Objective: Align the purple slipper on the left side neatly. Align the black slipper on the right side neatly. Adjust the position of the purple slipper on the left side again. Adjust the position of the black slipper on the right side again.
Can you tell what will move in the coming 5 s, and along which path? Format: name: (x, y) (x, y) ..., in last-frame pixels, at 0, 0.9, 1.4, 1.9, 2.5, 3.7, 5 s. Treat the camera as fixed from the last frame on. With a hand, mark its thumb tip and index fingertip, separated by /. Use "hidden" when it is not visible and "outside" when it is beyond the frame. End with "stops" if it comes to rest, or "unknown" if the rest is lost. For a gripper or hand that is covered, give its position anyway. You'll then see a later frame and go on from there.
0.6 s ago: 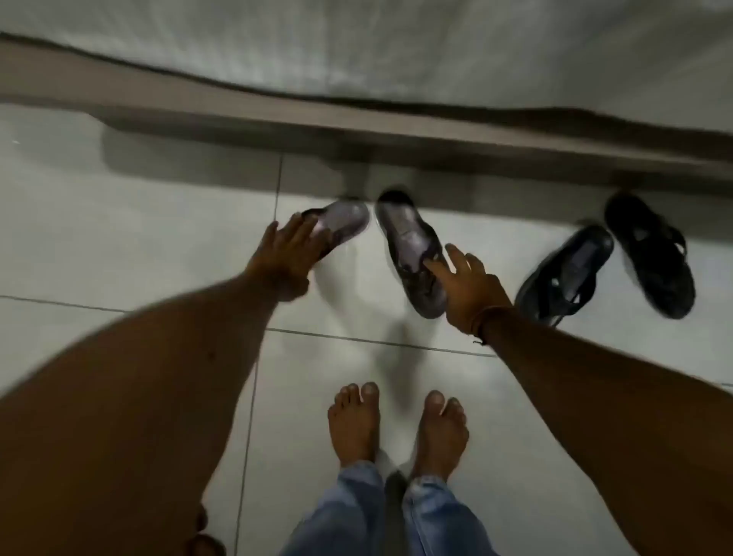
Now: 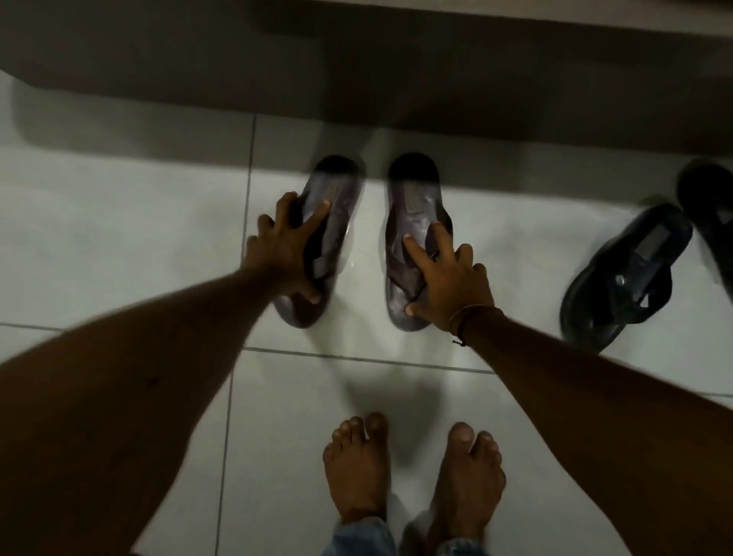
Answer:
purple flip-flop slipper: (321, 240) (350, 241) (342, 242) (342, 242) (342, 242) (351, 240) (345, 270)
purple flip-flop slipper: (416, 241) (408, 240) (420, 240) (420, 240) (420, 240) (410, 242) (405, 268)
black flip-flop slipper: (623, 279) (623, 279) (623, 279) (640, 273) (680, 267) (676, 261) (676, 261)
black flip-flop slipper: (712, 220) (712, 220) (712, 220) (727, 245) outside hidden outside
left hand: (356, 367)/(339, 355) (379, 303)/(355, 188) (598, 348)/(619, 238) (637, 332)/(681, 235) (689, 327)/(721, 231) (352, 310)/(351, 217) (545, 345)/(544, 234)
right hand: (404, 310)/(408, 236) (393, 301)/(410, 224) outside outside outside (413, 304)/(419, 230) (621, 370)/(671, 283)

